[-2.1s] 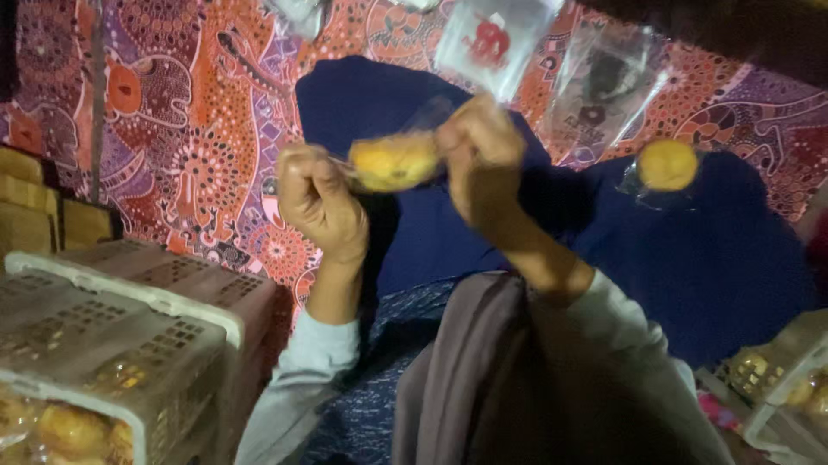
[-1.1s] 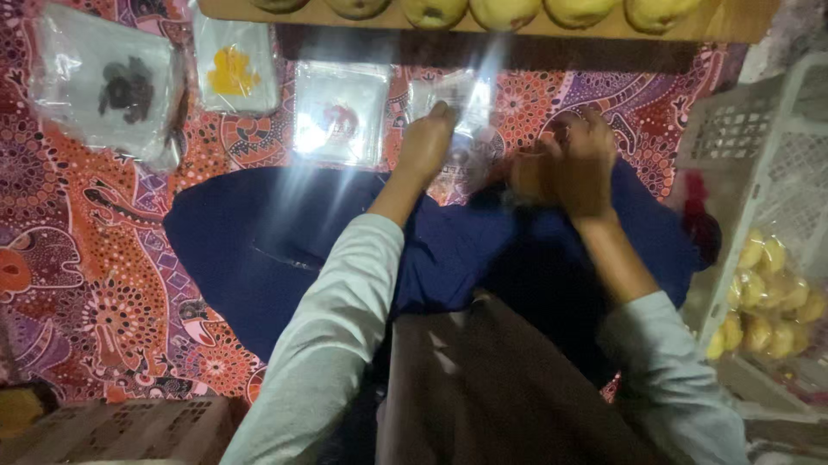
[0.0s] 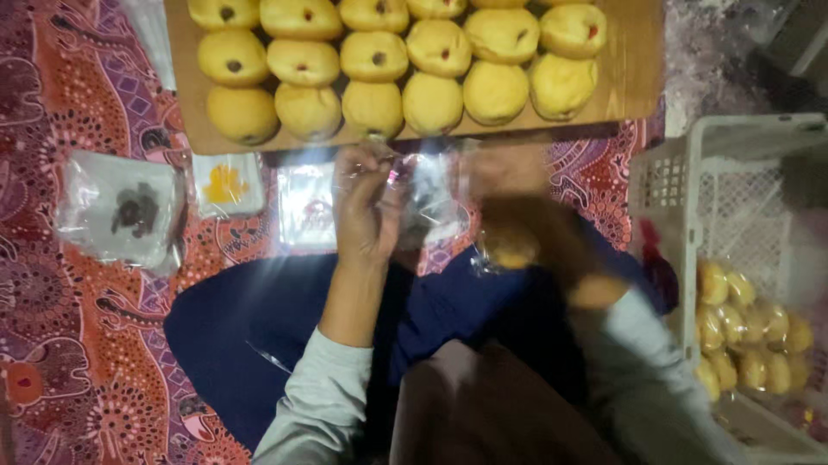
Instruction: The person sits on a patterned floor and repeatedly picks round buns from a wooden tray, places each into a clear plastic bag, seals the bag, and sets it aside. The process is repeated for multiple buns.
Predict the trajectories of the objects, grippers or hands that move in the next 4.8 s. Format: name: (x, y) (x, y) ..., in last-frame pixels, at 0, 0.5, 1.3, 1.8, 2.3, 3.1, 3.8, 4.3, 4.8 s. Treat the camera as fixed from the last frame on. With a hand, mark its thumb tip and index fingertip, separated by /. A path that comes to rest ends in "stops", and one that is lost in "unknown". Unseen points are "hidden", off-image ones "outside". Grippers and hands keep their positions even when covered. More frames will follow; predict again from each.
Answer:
round yellow bun: hidden hidden (352, 193) (263, 407) (255, 444) (272, 414) (263, 377) (374, 295) (515, 234)
clear bag with maroon logo: (411, 181) (336, 131) (352, 184) (258, 399) (252, 438) (267, 404) (262, 375) (374, 295) (515, 234)
left hand: (384, 165)/(369, 157) (296, 132)/(318, 111) (400, 251)/(391, 237) (219, 414)/(231, 406) (221, 407)/(223, 394) (185, 420)/(224, 387) (250, 394)/(249, 428) (338, 310)/(333, 330) (507, 235)/(506, 231)
right hand: (495, 148)/(491, 138) outside (363, 226)/(371, 168) (280, 382)/(281, 372) (231, 434)/(210, 429) (279, 370)/(263, 367) (300, 349)/(318, 352) (386, 296)/(383, 278) (522, 238)/(551, 210)

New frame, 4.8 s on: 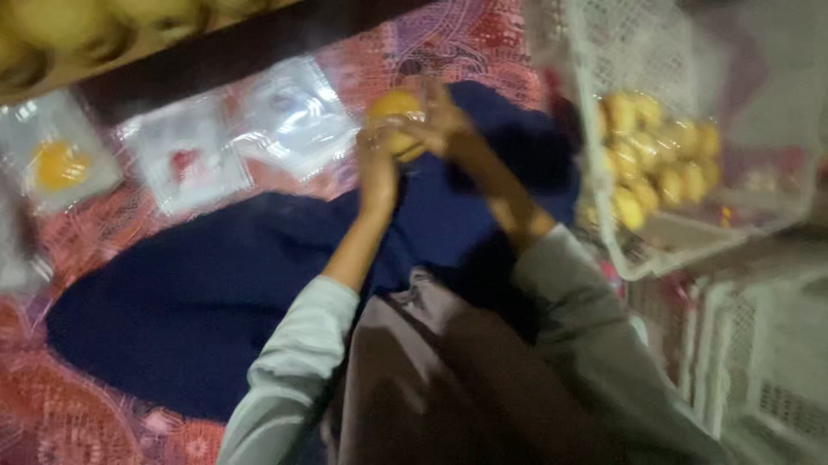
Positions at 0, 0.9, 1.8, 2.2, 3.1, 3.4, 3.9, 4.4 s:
wrapped yellow bun: (389, 140) (408, 124) hidden hidden hidden hidden hidden hidden
clear bag with maroon logo: hidden hidden hidden hidden hidden hidden (237, 136) (211, 173)
left hand: (382, 126)/(386, 123) (407, 136)/(384, 121) (451, 177)/(451, 172) (440, 181)/(441, 177) (303, 154)/(294, 155) (226, 125)/(195, 119) (225, 139)/(215, 140) (205, 167)/(198, 159)
right hand: (401, 125)/(427, 81) (683, 95)/(726, 64) (710, 110)/(722, 96) (654, 108)/(660, 99) (562, 131)/(562, 111) (428, 105)/(442, 105) (233, 157)/(233, 151) (231, 170)/(225, 163)

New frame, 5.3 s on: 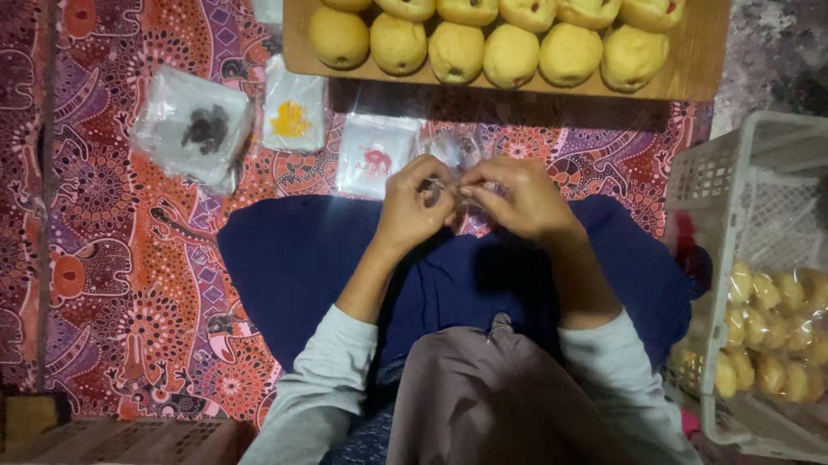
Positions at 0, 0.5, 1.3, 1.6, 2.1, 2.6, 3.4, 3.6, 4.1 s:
round yellow bun: (569, 56) (569, 56) (483, 177) (441, 136) (322, 232) (307, 326) (296, 298) (316, 291) (311, 278)
clear bag with maroon logo: (453, 181) (462, 149) (418, 133) (438, 127) (314, 233) (306, 324) (297, 294) (314, 280) (308, 276)
left hand: (447, 185)/(447, 177) (480, 196)/(480, 174) (381, 121)/(393, 103) (451, 155)/(415, 132) (358, 269)/(355, 261) (267, 304)/(271, 301) (232, 293)/(268, 269) (268, 274)/(286, 266) (269, 283)/(275, 300)
right hand: (475, 183)/(465, 173) (466, 175)/(480, 132) (467, 194)/(502, 159) (433, 167)/(454, 117) (350, 250)/(337, 210) (272, 316)/(257, 299) (317, 285)/(305, 264) (328, 264)/(319, 257) (331, 245)/(343, 247)

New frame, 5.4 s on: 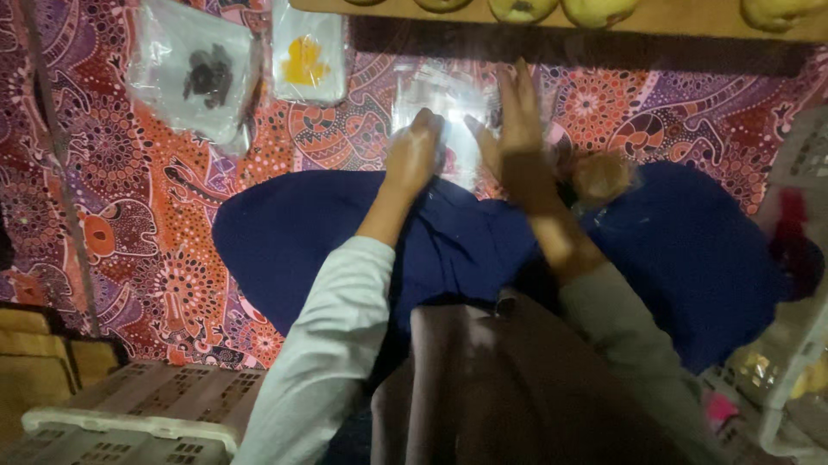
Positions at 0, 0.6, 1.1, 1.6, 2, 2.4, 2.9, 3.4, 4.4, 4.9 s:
round yellow bun: (599, 10) (599, 10) (599, 10) outside (464, 127) (438, 103) (314, 324) (317, 342) (329, 329) (324, 286)
clear bag with red logo: (446, 123) (516, 150) (628, 85) (461, 107) (463, 138) (439, 127) (301, 328) (305, 350) (325, 325) (320, 290)
left hand: (434, 140)/(435, 132) (480, 153)/(482, 134) (421, 78)/(414, 49) (407, 66)/(409, 53) (409, 92)/(442, 38) (481, 198)/(459, 168) (277, 291)/(287, 278) (297, 290)/(304, 280) (307, 288)/(311, 282) (294, 302)/(300, 307)
right hand: (475, 124)/(501, 79) (489, 153)/(496, 103) (594, 39)/(593, 24) (577, 10)/outside (460, 175)/(514, 109) (455, 143)/(479, 82) (334, 289)/(340, 282) (303, 301)/(278, 291) (345, 271)/(332, 254) (355, 250)/(373, 260)

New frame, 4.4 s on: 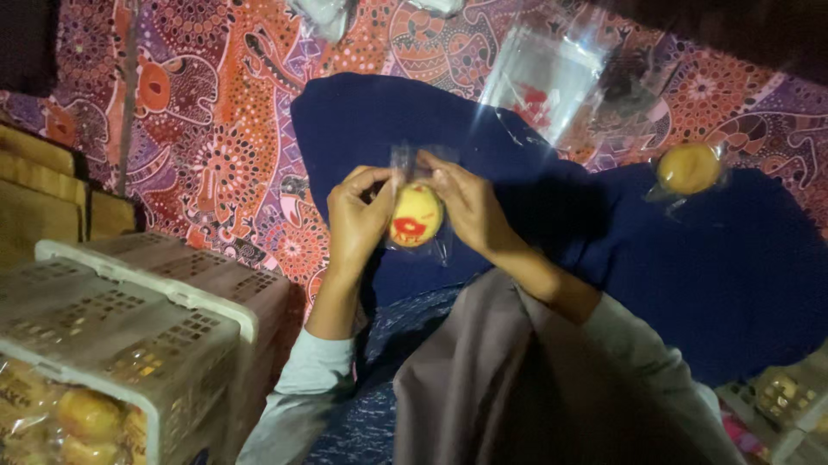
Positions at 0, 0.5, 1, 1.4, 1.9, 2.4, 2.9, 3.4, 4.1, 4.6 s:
round yellow bun: (415, 214) (420, 171) (706, 101) (722, 122) stops
round yellow bun: hidden hidden hidden hidden hidden hidden outside outside (409, 184) (408, 203)
clear bag with red logo: (417, 207) (416, 173) (702, 101) (721, 122) stops
clear bag with red logo: hidden hidden (556, 71) (551, 67) (604, 57) (636, 19) outside outside (412, 173) (409, 194)
left hand: (391, 175)/(395, 172) (374, 186)/(378, 193) (544, 70)/(561, 33) (561, 94)/(559, 85) (579, 45)/(583, 17) outside outside (619, 86)/(537, 11) (378, 155)/(383, 149) (379, 174)/(383, 162)
right hand: (437, 167)/(421, 150) (447, 152)/(460, 170) (742, 73)/(726, 84) (603, 70)/(649, 33) (600, 86)/(600, 51) outside (766, 6)/outside (582, 39)/outside (439, 178)/(448, 169) (409, 132)/(390, 96)

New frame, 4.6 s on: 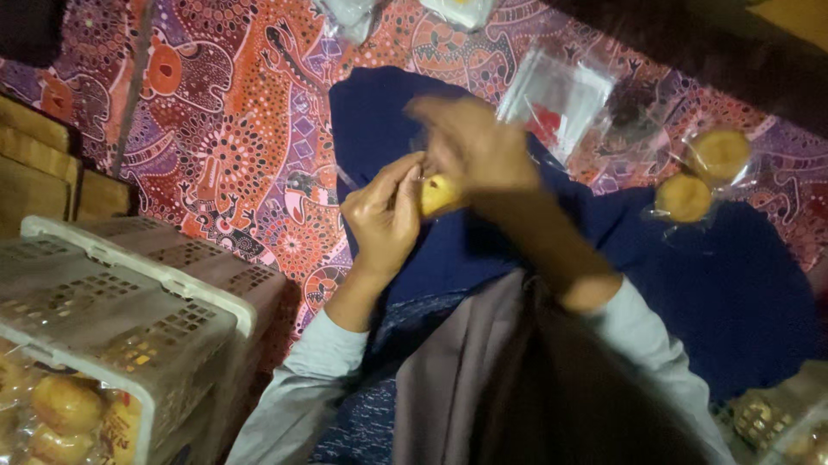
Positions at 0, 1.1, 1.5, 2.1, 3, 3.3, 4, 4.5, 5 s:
round yellow bun: (439, 194) (466, 166) (447, 153) (729, 165) stops
round yellow bun: hidden hidden hidden hidden hidden hidden outside (637, 50) (672, 9)
clear bag with red logo: (437, 187) (467, 158) (443, 152) (724, 162) (732, 167) stops
clear bag with red logo: hidden hidden hidden (575, 97) (618, 86) (644, 93) (603, 11) (615, 41) (669, 26)
left hand: (406, 167)/(411, 157) (429, 144)/(438, 142) (394, 157)/(395, 168) (566, 104)/(588, 58) (607, 73)/(612, 63) (619, 91)/(600, 16) outside outside (652, 122)/(661, 103)
right hand: (443, 128)/(430, 91) (497, 125)/(483, 139) (476, 136)/(486, 152) (777, 148)/(760, 152) (631, 116)/(638, 92) (627, 108)/(665, 58) outside (607, 80)/(704, 13) (636, 65)/(713, 9)

